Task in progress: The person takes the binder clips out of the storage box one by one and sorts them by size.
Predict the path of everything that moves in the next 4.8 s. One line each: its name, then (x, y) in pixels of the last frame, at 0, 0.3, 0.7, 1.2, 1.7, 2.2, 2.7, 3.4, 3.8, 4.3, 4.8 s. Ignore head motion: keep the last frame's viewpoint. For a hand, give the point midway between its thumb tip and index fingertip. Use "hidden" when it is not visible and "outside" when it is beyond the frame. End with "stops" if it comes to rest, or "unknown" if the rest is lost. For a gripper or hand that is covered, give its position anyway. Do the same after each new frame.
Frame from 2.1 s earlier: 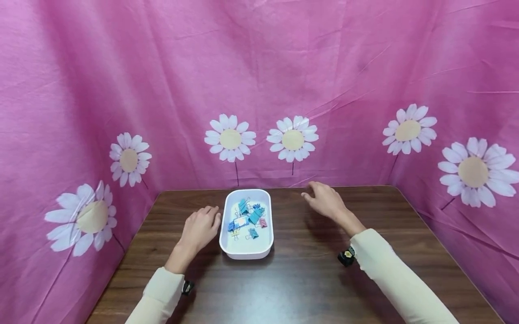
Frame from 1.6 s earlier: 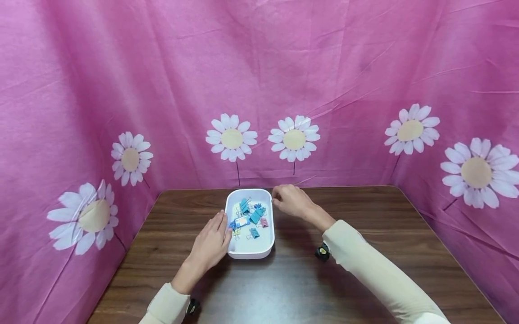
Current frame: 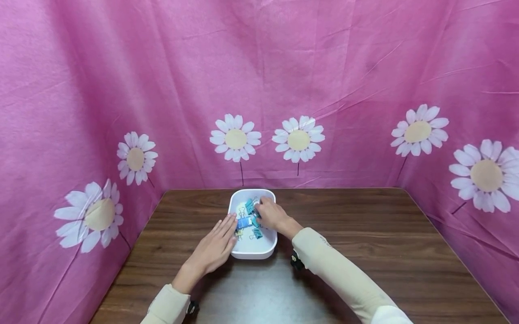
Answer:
large teal binder clip: (256, 220) (256, 221) (258, 220) (260, 216) (267, 210) (278, 205) (293, 199) (304, 195) (303, 195) (301, 200) (302, 202)
right hand: (261, 218) (260, 220) (261, 215) (266, 212) (273, 207) (286, 202) (303, 197) (316, 193) (314, 193) (311, 198) (311, 200)

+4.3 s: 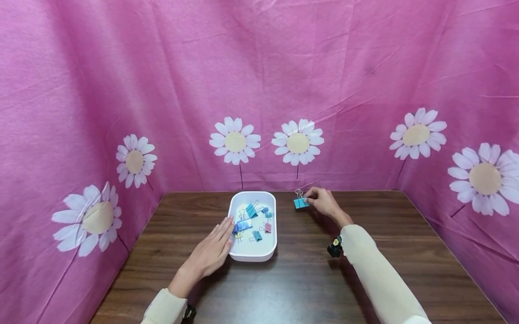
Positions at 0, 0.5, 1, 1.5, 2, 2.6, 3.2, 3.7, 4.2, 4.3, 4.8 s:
right hand: (311, 200) (310, 203) (314, 206) (314, 204) (311, 196) (286, 192) (260, 196) (253, 201) (252, 207) stops

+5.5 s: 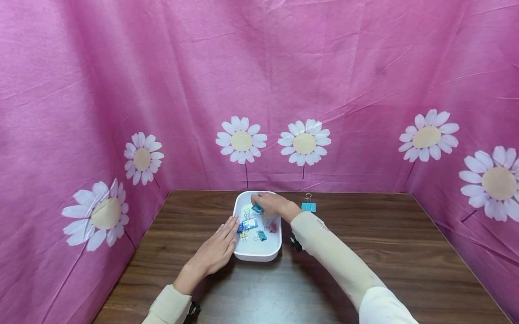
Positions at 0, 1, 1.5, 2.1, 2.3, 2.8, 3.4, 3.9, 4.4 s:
large teal binder clip: (257, 209) (263, 199) (274, 195) (292, 192) (298, 191) (313, 192) (327, 192) (334, 197) (333, 203)
right hand: (262, 213) (269, 198) (280, 192) (301, 188) (308, 188) (324, 189) (339, 189) (344, 193) (344, 200)

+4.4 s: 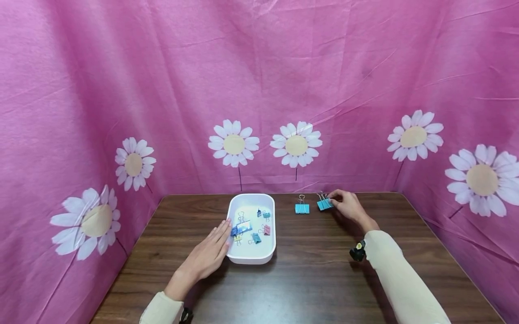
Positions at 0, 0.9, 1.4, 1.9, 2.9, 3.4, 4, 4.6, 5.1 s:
right hand: (336, 200) (338, 207) (336, 208) (338, 200) (282, 193) (257, 205) (248, 220) (248, 229) (249, 223)

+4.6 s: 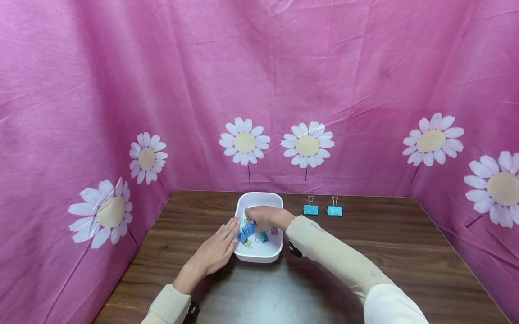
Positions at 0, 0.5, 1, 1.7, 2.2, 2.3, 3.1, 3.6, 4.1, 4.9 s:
large blue binder clip: (248, 229) (253, 224) (259, 218) (270, 209) (284, 202) (286, 201) (316, 193) (333, 197) (349, 203) (357, 211)
right hand: (256, 228) (257, 222) (263, 215) (276, 204) (291, 198) (295, 198) (326, 191) (344, 194) (362, 201) (369, 210)

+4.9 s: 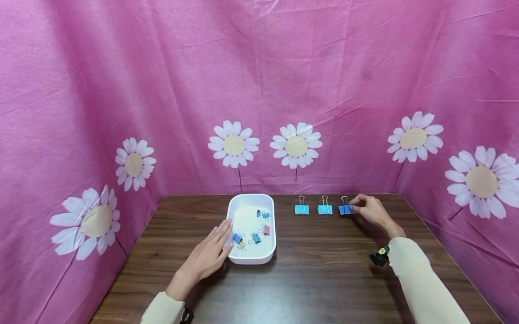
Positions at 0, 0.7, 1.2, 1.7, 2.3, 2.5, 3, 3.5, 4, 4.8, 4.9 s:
medium blue binder clip: (237, 238) (237, 238) (237, 238) (237, 238) (237, 238) (237, 238) (237, 238) (237, 238) (240, 240) (249, 235) (249, 233)
right hand: (358, 208) (358, 209) (359, 209) (362, 202) (310, 201) (296, 205) (264, 219) (245, 233) (245, 243) (253, 239) (252, 238)

